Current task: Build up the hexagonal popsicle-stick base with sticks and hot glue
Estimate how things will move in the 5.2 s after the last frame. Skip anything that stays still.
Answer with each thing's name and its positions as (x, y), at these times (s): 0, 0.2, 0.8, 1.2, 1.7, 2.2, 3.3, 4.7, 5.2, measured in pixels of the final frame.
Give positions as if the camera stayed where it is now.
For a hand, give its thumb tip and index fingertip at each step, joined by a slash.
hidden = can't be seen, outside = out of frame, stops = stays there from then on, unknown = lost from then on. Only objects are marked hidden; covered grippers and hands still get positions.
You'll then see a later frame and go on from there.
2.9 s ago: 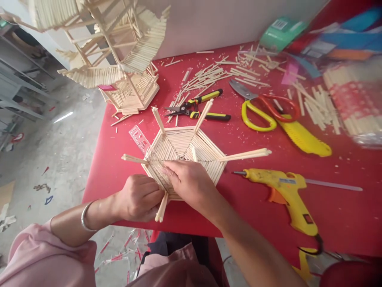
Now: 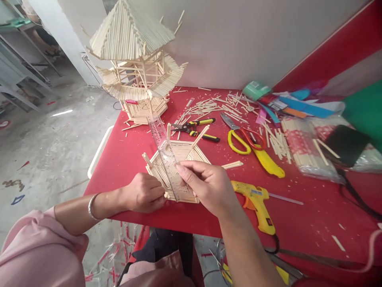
clear plastic ruler: (165, 158) (162, 154) (162, 154) (159, 155) (156, 158) (156, 158) (235, 141) (227, 147) (227, 147)
left hand: (164, 193)/(157, 201) (166, 194)/(157, 201) (167, 195)/(158, 200) (166, 194)/(159, 200) (166, 195)/(159, 201) (166, 195)/(159, 201) (167, 194)/(164, 197) (164, 194)/(159, 199) (165, 193)/(157, 198)
right hand: (176, 167)/(173, 176) (173, 166)/(171, 174) (171, 164)/(169, 171) (167, 163)/(167, 173) (165, 163)/(167, 175) (164, 165)/(168, 176) (247, 154)/(243, 156) (162, 196)/(159, 188) (164, 196)/(159, 189)

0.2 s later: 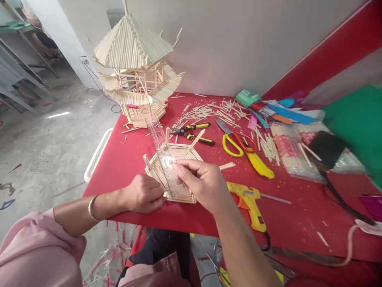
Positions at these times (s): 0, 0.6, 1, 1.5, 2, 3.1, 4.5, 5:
clear plastic ruler: (162, 155) (162, 156) (159, 157) (157, 159) (156, 159) (230, 144) (223, 150) (223, 150)
left hand: (165, 194)/(156, 201) (166, 195)/(157, 201) (165, 194)/(158, 200) (165, 195)/(159, 201) (165, 195)/(158, 201) (166, 194)/(163, 198) (164, 194)/(158, 200) (164, 194)/(156, 198)
right hand: (173, 167)/(170, 174) (171, 165)/(168, 172) (167, 164)/(167, 174) (165, 164)/(167, 175) (165, 166)/(167, 177) (240, 156)/(237, 159) (162, 196)/(159, 188) (163, 196)/(159, 189)

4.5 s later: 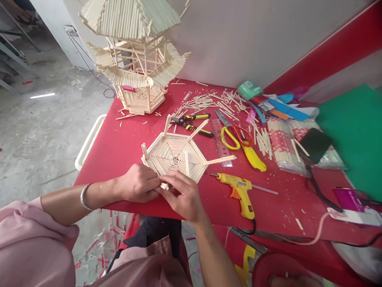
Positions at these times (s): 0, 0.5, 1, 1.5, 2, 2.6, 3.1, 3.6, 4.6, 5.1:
left hand: (160, 184)/(155, 190) (161, 184)/(152, 188) (164, 185)/(152, 188) (157, 204)/(143, 194) (146, 187)/(134, 191) (124, 192)/(125, 177) (123, 197)/(127, 182) (124, 186)/(123, 188) (129, 190)/(132, 178) (132, 187)/(133, 173)
right hand: (159, 186)/(156, 179) (160, 186)/(156, 179) (159, 192)/(163, 171) (191, 197)/(188, 189) (193, 207)/(188, 199) (186, 206)/(181, 200) (184, 204)/(180, 200) (175, 192)/(174, 191) stops

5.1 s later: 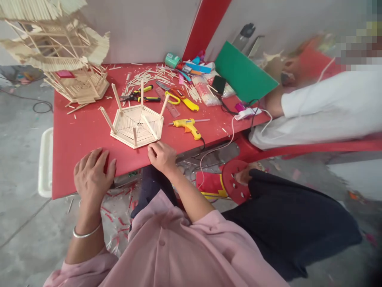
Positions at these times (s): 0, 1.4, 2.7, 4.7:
left hand: (113, 160)/(109, 150) (114, 161)/(110, 152) (99, 100)/(112, 112) unknown
right hand: (150, 147)/(149, 150) (150, 148)/(150, 152) (159, 137)/(156, 136) (157, 137)/(154, 142)

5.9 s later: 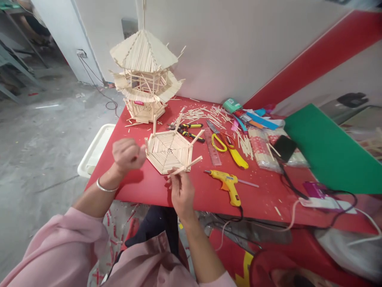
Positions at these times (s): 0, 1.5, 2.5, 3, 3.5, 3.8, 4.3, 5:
yellow hot glue gun: (227, 183) (227, 183) (227, 183) (228, 182) (222, 186) (208, 183) (199, 181) (200, 182)
wooden stick post: (185, 167) (166, 161) (163, 157) (167, 158) (166, 158) (166, 157) (165, 158) (169, 157)
left hand: (144, 145)/(132, 158) (169, 159)/(161, 166) (168, 160)/(163, 162) (169, 161)/(165, 164) (168, 159)/(164, 165) (167, 159)/(164, 164) (167, 160)/(164, 164) (161, 167)/(178, 162)
right hand: (173, 174)/(169, 172) (170, 176)/(167, 169) (192, 179)/(190, 191) (230, 194)/(233, 184) (217, 195)/(224, 191) (194, 191)/(205, 195) (188, 185)/(200, 187) (189, 187)/(202, 188)

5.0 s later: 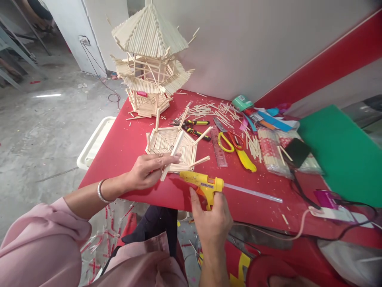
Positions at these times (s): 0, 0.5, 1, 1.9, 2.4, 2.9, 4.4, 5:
yellow hot glue gun: (204, 184) (203, 185) (192, 178) (241, 187) (267, 198) (293, 229) (188, 146) (181, 152)
wooden stick post: (172, 155) (173, 155) (171, 151) (176, 163) (189, 183) (188, 191) (140, 170) (151, 164)
left hand: (163, 166)/(182, 162) (170, 160)/(170, 155) (169, 157)/(169, 159) (170, 168)/(170, 170) (181, 188)/(180, 188) (181, 198)/(180, 197) (149, 174)/(148, 170) (158, 168)/(155, 165)
right hand: (192, 188)/(205, 191) (190, 188)/(206, 189) (190, 183)/(199, 183) (221, 187)/(233, 200) (245, 199)/(245, 200) (257, 221)/(256, 217) (190, 158)/(193, 153) (191, 160)/(188, 155)

